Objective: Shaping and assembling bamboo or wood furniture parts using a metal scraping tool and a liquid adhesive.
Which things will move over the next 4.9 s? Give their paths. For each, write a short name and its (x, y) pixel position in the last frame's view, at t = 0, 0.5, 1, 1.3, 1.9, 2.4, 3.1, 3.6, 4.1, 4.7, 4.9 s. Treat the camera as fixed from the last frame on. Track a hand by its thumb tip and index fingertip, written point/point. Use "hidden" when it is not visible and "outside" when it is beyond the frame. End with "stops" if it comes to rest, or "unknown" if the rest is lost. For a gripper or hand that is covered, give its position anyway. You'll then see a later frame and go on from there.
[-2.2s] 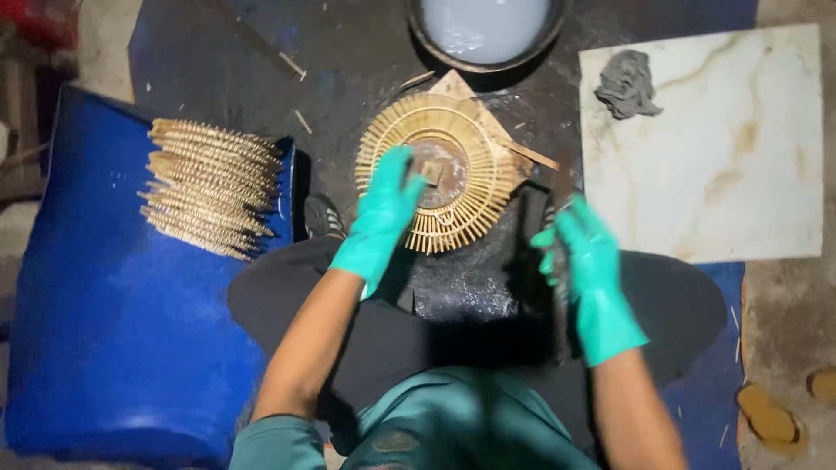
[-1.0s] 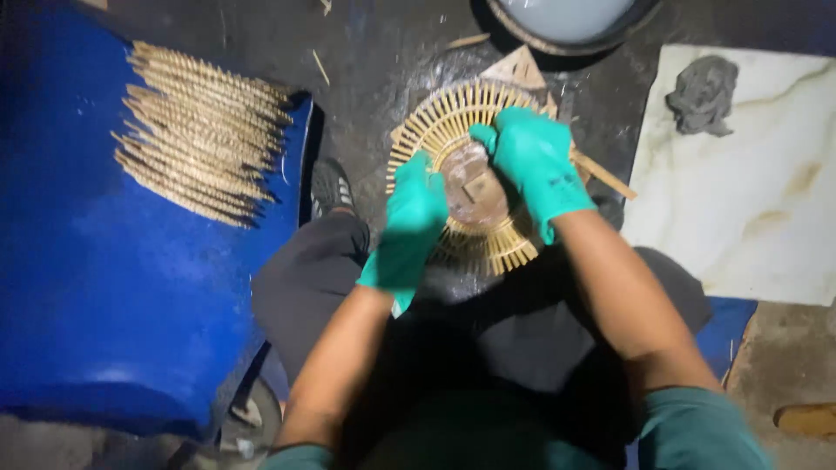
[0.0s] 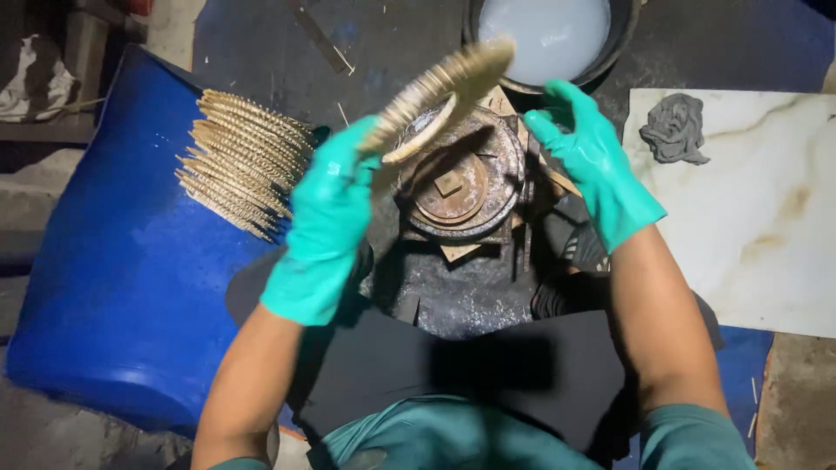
round bamboo sunburst frame: (431, 107) (446, 182) (449, 182) (446, 188) (449, 195) (449, 196) (448, 203) (456, 202) (463, 219) (465, 202) (463, 195)
left hand: (368, 161)/(364, 125) (386, 197)/(386, 188) (399, 188)/(376, 161) (449, 219)/(433, 155) (461, 235)/(455, 170) (438, 206)/(432, 179) (362, 168)/(383, 172) (399, 200)/(382, 189) (469, 201)/(430, 156) (470, 200)/(433, 152) (472, 210)/(438, 153)
right hand: (531, 120)/(552, 88) (497, 158)/(502, 165) (502, 168)/(511, 181) (497, 175)/(513, 180) (505, 175)/(532, 178) (534, 141)/(543, 139) (520, 155)/(524, 173) (553, 142)/(560, 149) (481, 162)/(508, 164) (560, 164)/(579, 178) (533, 224)/(556, 231)

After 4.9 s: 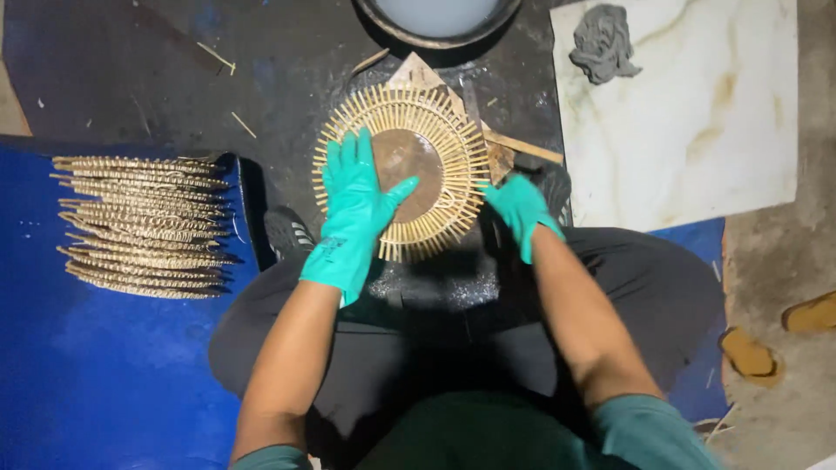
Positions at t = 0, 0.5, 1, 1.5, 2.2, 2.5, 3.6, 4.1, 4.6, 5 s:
round bamboo sunburst frame: (401, 172) (399, 167) (398, 161) (401, 164) (400, 174) (381, 185) (383, 163) (380, 161) (386, 172) (382, 170)
long dark metal scraping blade: (479, 157) (499, 174) (735, 137) (518, 125) (509, 135) (466, 167) (495, 118) (562, 169) (532, 309) (479, 308)
flat bamboo stick: (522, 146) (522, 146) (522, 146) (489, 119) (476, 166) (457, 172) (506, 140) (513, 181) (453, 252) (443, 241)
left hand: (414, 187)/(361, 132) (414, 186)/(372, 123) (411, 184)/(412, 131) (416, 191)/(398, 123) (433, 181)/(429, 170) (415, 176)/(411, 174) (396, 196)/(373, 132) (399, 194)/(371, 132) (404, 206)/(390, 141) (401, 203)/(390, 139)
right hand: (478, 182)/(502, 183) (495, 170)/(492, 176) (648, 136)/(627, 124) (515, 136)/(532, 129) (517, 151)/(526, 129) (465, 164)/(483, 131) (490, 137)/(506, 139) (520, 161)/(512, 152) (467, 248)/(456, 233) (462, 252)/(448, 237)

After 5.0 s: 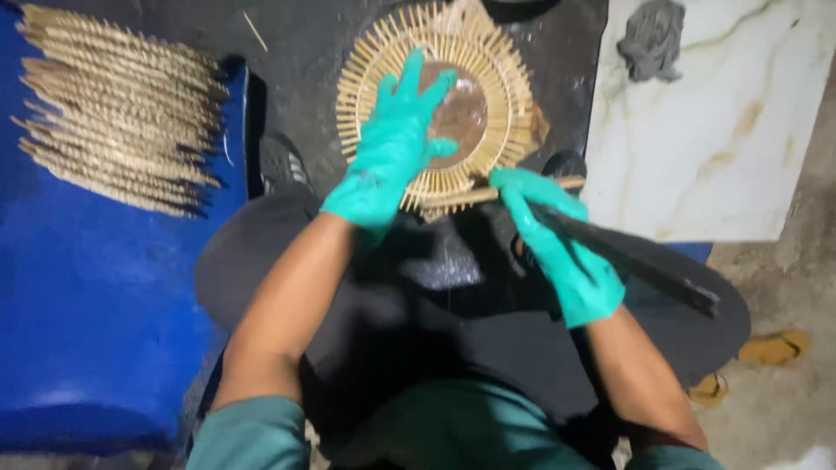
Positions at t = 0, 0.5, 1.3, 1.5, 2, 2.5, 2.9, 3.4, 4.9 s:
long dark metal scraping blade: (594, 240) (624, 245) (615, 246) (618, 247) (680, 142) (601, 102) (566, 236) (547, 246) (549, 254)
flat bamboo stick: (499, 192) (512, 204) (523, 188) (527, 188) (582, 152) (567, 136) (547, 252) (532, 258) (533, 272)
left hand: (446, 152)/(453, 77) (438, 161)/(458, 97) (442, 159)/(467, 105) (454, 163)/(460, 90) (455, 159)/(455, 88) (457, 166)/(463, 91) (459, 163)/(460, 86) (458, 163)/(459, 86) (452, 163)/(446, 81)
right hand: (517, 207)/(504, 189) (524, 204)/(510, 186) (534, 199)/(518, 176) (534, 196)/(522, 177) (583, 149)/(585, 150) (555, 132)/(577, 125) (560, 222)/(558, 197) (555, 242)/(547, 224) (541, 240)/(545, 216)

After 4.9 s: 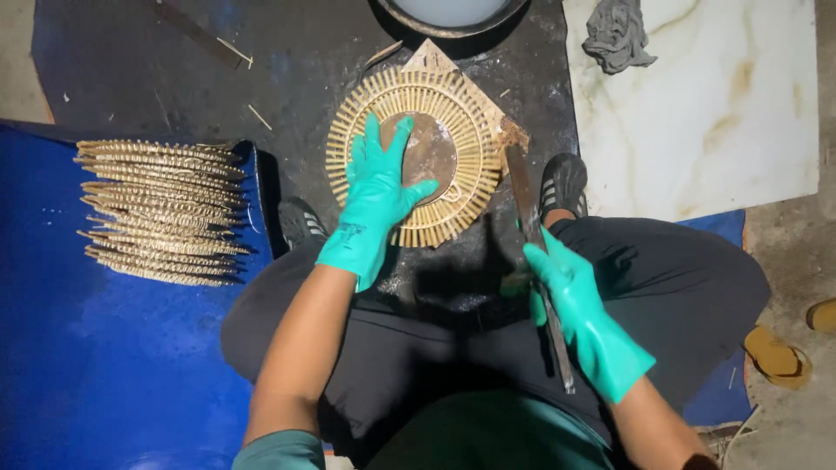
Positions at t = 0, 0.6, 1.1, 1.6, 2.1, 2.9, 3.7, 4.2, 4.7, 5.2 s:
long dark metal scraping blade: (538, 261) (536, 240) (549, 237) (549, 117) (545, 168) (573, 215) (554, 114) (533, 258) (537, 272) (590, 107)
flat bamboo stick: (525, 281) (521, 252) (526, 244) (535, 149) (526, 178) (543, 221) (533, 150) (516, 259) (511, 264) (546, 141)
right hand: (527, 249)/(529, 225) (525, 234)/(527, 217) (535, 224)/(547, 200) (524, 140)/(545, 136) (523, 155)/(535, 149) (553, 204)/(537, 202) (521, 144)/(546, 135) (515, 232)/(521, 205) (519, 234)/(517, 208) (543, 134)/(555, 134)

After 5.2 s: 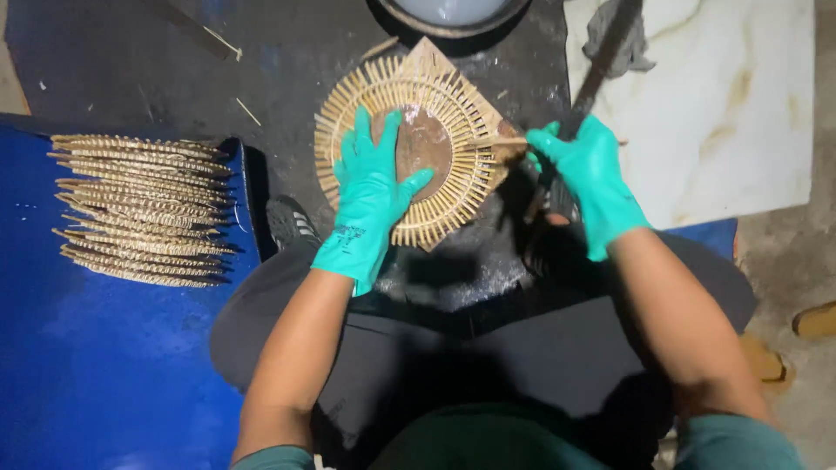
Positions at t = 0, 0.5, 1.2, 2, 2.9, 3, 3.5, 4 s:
long dark metal scraping blade: (581, 107) (540, 121) (550, 134) (572, 245) (575, 239) (595, 243) (634, 177) (549, 124)
flat bamboo stick: (538, 141) (528, 144) (514, 143) (475, 219) (482, 211) (482, 214) (535, 176) (524, 159)
left hand: (429, 181)/(393, 114) (414, 182)/(401, 109) (421, 184)/(404, 113) (418, 185)/(407, 120) (412, 188)/(423, 133) (418, 189)/(416, 128) (418, 194)/(424, 136) (423, 193)/(415, 126)
right hand: (535, 135)/(546, 134) (510, 137)/(528, 140) (524, 133)/(530, 134) (483, 218)/(472, 204) (492, 219)/(483, 201) (496, 215)/(484, 196) (526, 176)/(526, 161) (511, 151)/(524, 149)

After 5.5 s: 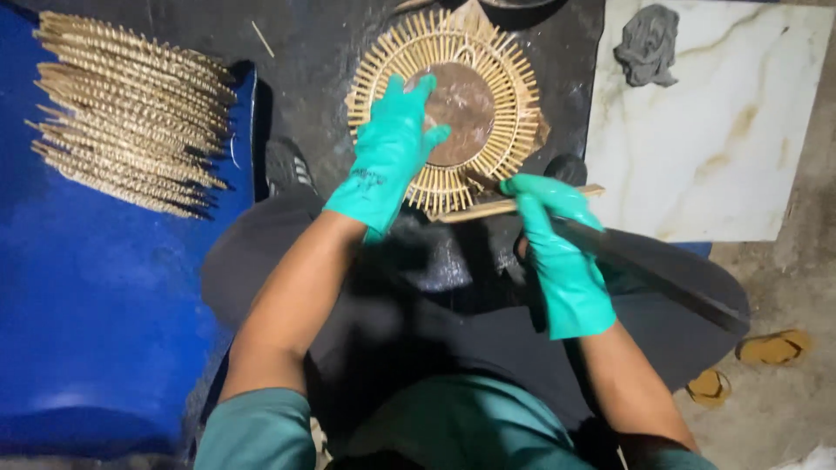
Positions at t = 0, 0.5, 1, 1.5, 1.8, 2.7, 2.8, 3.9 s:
long dark metal scraping blade: (607, 248) (657, 217) (588, 135) (675, 205) (617, 230) (652, 161) (627, 152) (633, 194)
flat bamboo stick: (517, 204) (551, 190) (548, 168) (549, 178) (533, 189) (562, 168) (559, 166) (539, 169)
left hand: (442, 140)/(428, 84) (443, 139)/(424, 84) (448, 143)/(407, 77) (452, 137)/(402, 77) (453, 142)/(407, 82) (442, 148)/(422, 81) (447, 151)/(423, 80) (452, 162)/(436, 88)
right hand: (518, 206)/(519, 189) (546, 188)/(550, 173) (536, 159)/(545, 171) (549, 168)/(551, 158) (529, 189)/(530, 174) (560, 165)/(562, 163) (555, 161)/(558, 164) (546, 167)/(549, 157)

